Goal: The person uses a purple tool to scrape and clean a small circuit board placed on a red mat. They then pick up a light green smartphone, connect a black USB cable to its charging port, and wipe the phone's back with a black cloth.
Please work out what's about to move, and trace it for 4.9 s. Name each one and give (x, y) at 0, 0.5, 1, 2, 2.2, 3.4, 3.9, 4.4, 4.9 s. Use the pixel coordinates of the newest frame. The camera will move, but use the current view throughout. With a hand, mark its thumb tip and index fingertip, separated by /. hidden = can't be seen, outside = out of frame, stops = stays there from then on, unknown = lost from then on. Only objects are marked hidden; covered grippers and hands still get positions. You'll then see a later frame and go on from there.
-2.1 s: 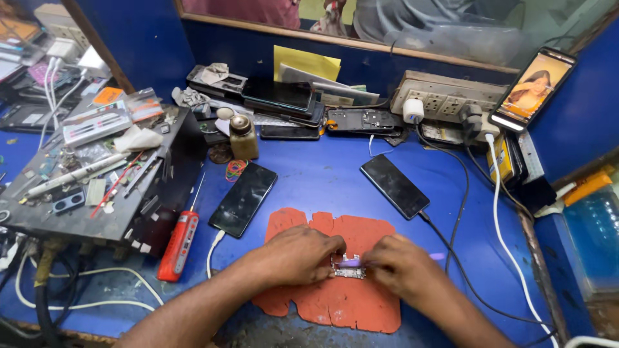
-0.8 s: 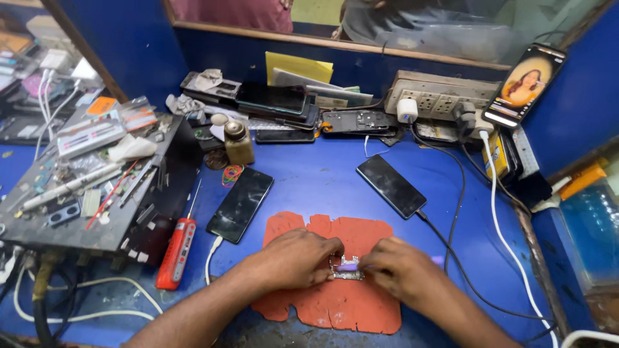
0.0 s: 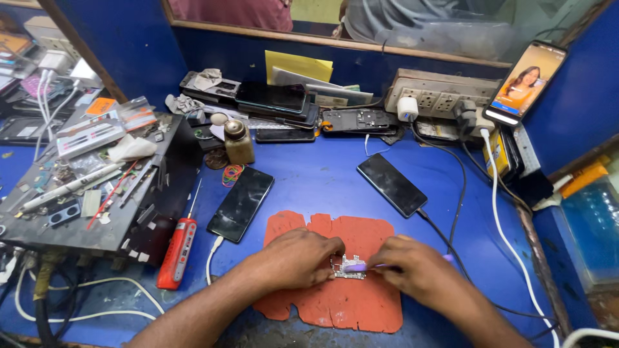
purple toothbrush: (395, 264) (388, 264) (397, 265) (396, 262) (388, 266) (379, 265) (400, 259) (385, 265) (395, 262)

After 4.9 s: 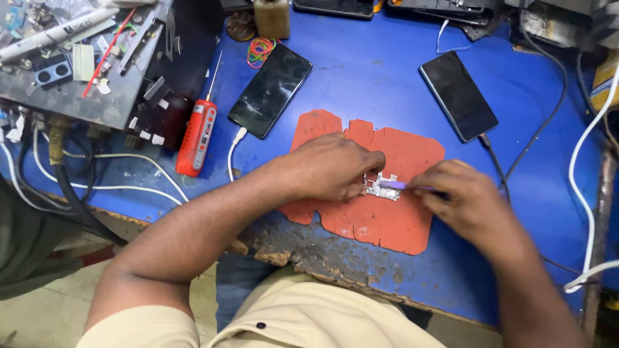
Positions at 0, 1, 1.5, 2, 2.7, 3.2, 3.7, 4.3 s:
purple toothbrush: (430, 188) (416, 174) (398, 48) (388, 50) stops
small circuit board: (383, 187) hidden hidden (356, 46) stops
light green smartphone: (458, 97) (456, 91) (486, 99) (439, 125) (411, 113) (413, 142) (395, 139) (394, 150)
left hand: (362, 187)/(370, 172) (374, 168)/(379, 156) (381, 48)/(387, 29) (422, 108)/(425, 92) (377, 99)/(377, 89) (378, 131)/(390, 108) (357, 142)/(367, 139) (364, 160)/(374, 141)
right hand: (415, 197)/(405, 183) (415, 109)/(474, 54) (442, 109)/(499, 53) (418, 163)/(470, 97) (480, 132)/(483, 106) (428, 153)/(454, 116) (428, 157)/(445, 159) (444, 160)/(444, 152)

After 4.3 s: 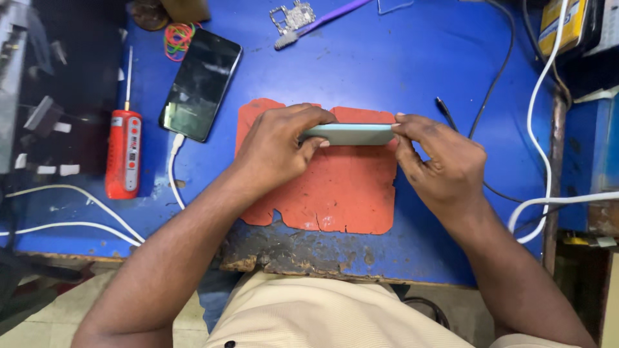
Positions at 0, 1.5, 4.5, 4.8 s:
light green smartphone: (346, 134) (339, 136) (402, 112) (359, 126)
left hand: (324, 144)/(330, 123) (321, 143)/(328, 129) (356, 140)/(363, 123) (345, 139)/(358, 118)
right hand: (403, 133)/(401, 125) (367, 140)/(369, 126) outside/(26, 46) unknown

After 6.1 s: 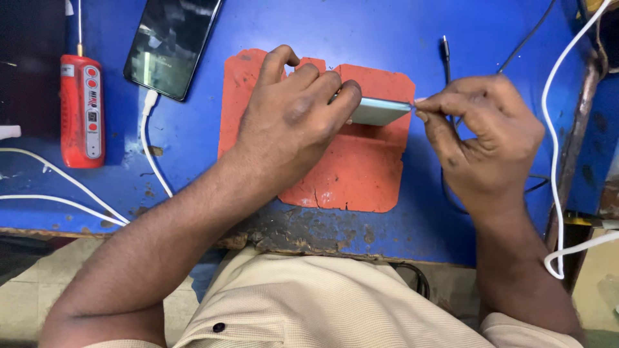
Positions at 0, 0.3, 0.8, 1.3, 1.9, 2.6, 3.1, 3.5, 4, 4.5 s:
light green smartphone: (356, 108) (356, 109) (355, 110) (355, 110) (359, 116) (357, 117) (358, 116) (347, 111) (342, 106) (342, 102)
thin metal pry blade: (413, 105) (414, 104) (413, 105) (408, 106) (396, 110) (390, 111) (388, 110) (387, 112) (399, 110) (409, 109)
left hand: (346, 108)/(340, 96) (344, 111)/(342, 95) (346, 112)/(342, 94) (350, 111)/(342, 104) (346, 115)/(340, 109) (351, 115)/(349, 98) (352, 107)/(357, 98) (356, 117)/(367, 106) (364, 111)/(370, 97) (378, 110)/(382, 96)
right hand: (424, 105)/(426, 100) (423, 108)/(423, 100) (423, 111)/(425, 102) (422, 112)/(422, 105) (422, 111)/(407, 97) (415, 110)/(399, 100) (408, 112)/(397, 97) (408, 115)/(398, 99) (418, 118)/(408, 98) (421, 111)/(417, 97)

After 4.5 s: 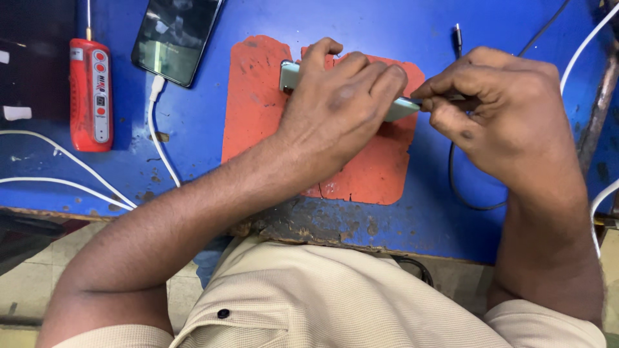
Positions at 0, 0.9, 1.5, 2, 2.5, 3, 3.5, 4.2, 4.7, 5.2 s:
thin metal pry blade: (416, 101) (425, 101) (422, 106) (422, 107) (421, 107) (418, 103) (416, 106) (412, 110) (406, 118) (403, 118)
left hand: (385, 101)/(389, 87) (406, 96)/(404, 88) (406, 95)/(407, 85) (402, 92)/(405, 82) (404, 95)/(403, 82) (405, 95)/(403, 84) (402, 97)/(401, 83) (398, 89)/(397, 76) (402, 104)/(401, 81) (393, 98)/(394, 82)
right hand: (429, 103)/(425, 88) (441, 108)/(438, 103) (443, 113)/(439, 111) (446, 115)/(440, 111) (443, 114)/(439, 108) (435, 106)/(431, 104) (432, 113)/(429, 112) (424, 115)/(425, 115) (415, 121)/(421, 117) (413, 119)/(418, 116)

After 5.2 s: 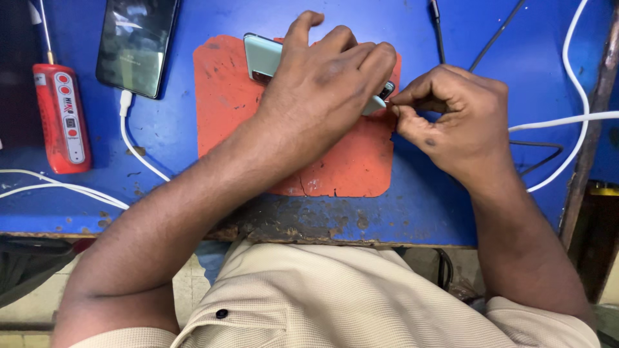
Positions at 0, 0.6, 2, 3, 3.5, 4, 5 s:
light green smartphone: (317, 75) (316, 75) (323, 71) (340, 93) (344, 95) (336, 94) (326, 90)
thin metal pry blade: (388, 104) (378, 118) (378, 117) hidden hidden hidden hidden
left hand: (373, 85)/(371, 68) (369, 83)/(364, 79) (358, 74)/(369, 59) (330, 83)/(335, 50) (345, 88)/(342, 56) (326, 82)/(320, 39) (332, 90)/(314, 38)
right hand: (398, 104)/(404, 101) (393, 119)/(394, 111) (397, 120)/(398, 112) (364, 115)/(373, 91) (369, 113)/(384, 98) (358, 103)/(368, 85) (336, 100)/(331, 77)

